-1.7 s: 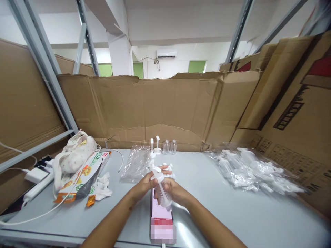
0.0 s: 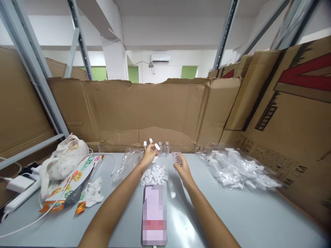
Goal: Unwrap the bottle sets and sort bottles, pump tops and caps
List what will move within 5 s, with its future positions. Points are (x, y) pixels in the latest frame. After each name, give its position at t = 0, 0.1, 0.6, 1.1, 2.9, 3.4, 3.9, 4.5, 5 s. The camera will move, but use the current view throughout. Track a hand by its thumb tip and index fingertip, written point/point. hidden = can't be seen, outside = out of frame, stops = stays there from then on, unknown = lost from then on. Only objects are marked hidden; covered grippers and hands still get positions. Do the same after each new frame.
clear plastic bottle: (177, 158) (178, 158) (176, 155) (177, 158) (171, 147) stops
white pump top: (155, 150) (155, 150) (153, 150) (152, 151) (148, 150) stops
clear plastic bag: hidden hidden hidden hidden hidden hidden (240, 161) (187, 139) (146, 157)
clear plastic bottle: hidden hidden hidden hidden hidden hidden hidden (192, 143) (150, 160)
white pump top: hidden hidden hidden hidden hidden hidden hidden (175, 133) (137, 153)
left hand: (160, 148)/(157, 148) (161, 149)/(157, 149) (157, 148)/(155, 143) (156, 155)/(152, 148) (152, 177)/(157, 170) (153, 178)/(158, 173) (153, 178)/(158, 174) (140, 163)/(152, 161) (135, 160)/(141, 154)
right hand: (175, 164)/(175, 154) (175, 164)/(177, 153) (174, 160)/(180, 155) (176, 161)/(181, 153) (171, 152)/(176, 145) (217, 155)/(225, 153) (239, 162)/(239, 158) (203, 150)/(202, 142) (164, 170)/(156, 160)

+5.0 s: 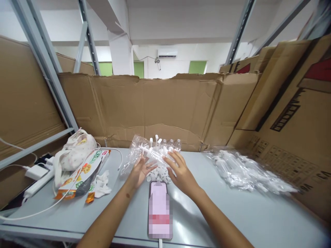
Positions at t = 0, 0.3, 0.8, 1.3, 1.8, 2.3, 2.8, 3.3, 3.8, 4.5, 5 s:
clear plastic bag: (153, 153) (149, 154) (152, 154) (158, 159) (157, 157) (159, 160) (161, 167) (165, 155) (176, 148) (176, 152) (172, 154)
clear plastic bottle: (157, 156) (155, 156) (159, 158) (165, 161) (168, 160) (167, 165) (166, 168) (151, 156) (135, 159) (131, 162) (131, 162)
white pump top: (144, 149) (143, 150) (146, 150) (152, 154) (155, 155) (153, 161) (150, 167) (134, 160) (128, 167) (125, 172) (125, 172)
left hand: (142, 156)/(148, 150) (140, 153)/(144, 150) (143, 155)/(145, 149) (145, 156)/(147, 151) (133, 152)/(129, 147) (141, 155)/(143, 153) (151, 180)/(156, 168) (133, 164)/(134, 156) (129, 177)/(131, 169) (155, 157)/(150, 146) (147, 157)/(149, 157)
right hand: (171, 167)/(163, 157) (170, 169)/(173, 152) (175, 161)/(171, 159) (178, 160)/(176, 153) (183, 158)/(181, 150) (183, 160)/(179, 154) (182, 161)/(177, 156) (191, 155)/(186, 151) (199, 152)/(191, 151) (193, 154)/(186, 152) (200, 156)/(189, 147)

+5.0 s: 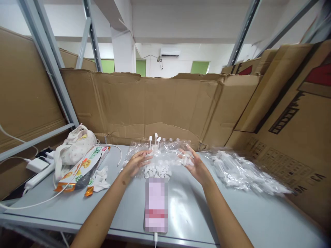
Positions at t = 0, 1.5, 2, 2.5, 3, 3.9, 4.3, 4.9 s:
clear plastic bag: (171, 152) (186, 146) (190, 144) (169, 142) (166, 140) (158, 184) (158, 188) (159, 194)
left hand: (146, 153)/(148, 154) (152, 160)/(156, 157) (153, 160)/(155, 155) (154, 158)/(154, 155) (153, 158)/(153, 159) (159, 164)/(157, 161) (149, 155)/(155, 158) (154, 159)/(154, 160)
right hand: (197, 155)/(187, 146) (184, 155)/(184, 149) (191, 154)/(185, 147) (178, 163)/(173, 152) (169, 164)/(167, 160) (172, 163)/(173, 168) stops

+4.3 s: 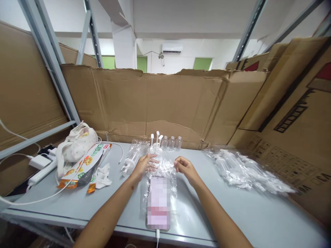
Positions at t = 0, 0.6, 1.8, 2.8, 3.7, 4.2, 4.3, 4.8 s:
clear plastic bag: (160, 186) (161, 193) (162, 150) (150, 134) (119, 138) (135, 156) stops
clear plastic bottle: (133, 155) (133, 155) (133, 155) hidden (133, 158) (166, 163) (169, 161) (174, 160)
white pump top: (127, 165) (127, 165) (127, 165) hidden (127, 167) (166, 173) (170, 170) (180, 163)
left hand: (151, 153)/(157, 156) (156, 157)/(156, 158) (155, 157)/(154, 159) (137, 150)/(139, 149) (114, 151)/(116, 149) (125, 161)/(126, 158) (123, 162)/(123, 159) (128, 160)/(121, 160)
right hand: (174, 161)/(176, 165) (174, 161)/(176, 165) (170, 172)/(166, 164) (165, 165)/(161, 161) (139, 157)/(130, 153) (170, 164)/(164, 153) (172, 163)/(169, 152) (173, 165)/(174, 153)

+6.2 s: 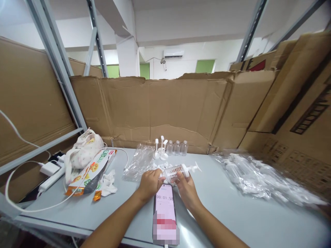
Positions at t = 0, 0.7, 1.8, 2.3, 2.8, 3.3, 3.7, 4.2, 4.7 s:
clear plastic bottle: (173, 172) (175, 169) (166, 178) (174, 168) (174, 170) (176, 167) (178, 166) (179, 166) (179, 169)
white pump top: (191, 169) (193, 169) (185, 179) (189, 164) (190, 164) (191, 164) (194, 163) (196, 162) (193, 160)
left hand: (164, 176)/(162, 176) (163, 177)/(166, 166) (163, 179)/(160, 182) (165, 178)/(165, 172) (169, 177)/(164, 171) (167, 175)/(162, 170) (160, 167)/(161, 175) (158, 173)/(163, 165) (166, 181)/(168, 167)
right hand: (178, 171)/(176, 171) (176, 170)/(178, 168) (169, 181)/(170, 171) (178, 168)/(176, 165) (178, 169)/(177, 165) (179, 167)/(179, 165) (182, 165)/(182, 164) (184, 164)/(183, 162) (184, 166)/(180, 163)

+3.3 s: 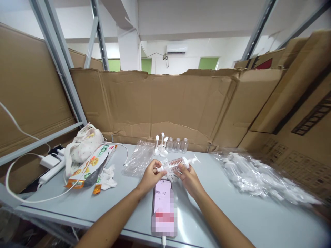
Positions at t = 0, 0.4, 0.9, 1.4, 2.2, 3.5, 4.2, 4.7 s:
clear plastic bottle: (176, 164) (178, 163) (180, 163) (179, 166) (173, 187) (202, 160) (190, 145) (191, 145)
white pump top: (191, 161) (194, 161) (196, 159) (193, 158) (166, 168) (173, 143) (173, 148) (173, 148)
left hand: (167, 171)/(161, 166) (160, 163)/(161, 171) (158, 169)/(162, 162) (165, 177)/(168, 164) (166, 173)/(170, 163) (175, 143)/(177, 138) (157, 166)/(160, 163) (159, 168)/(162, 167)
right hand: (179, 164)/(179, 162) (183, 162)/(182, 160) (184, 161)/(183, 159) (184, 163)/(180, 160) (167, 179)/(165, 181) (196, 163)/(197, 155) (182, 155)/(185, 149) (184, 156)/(183, 157)

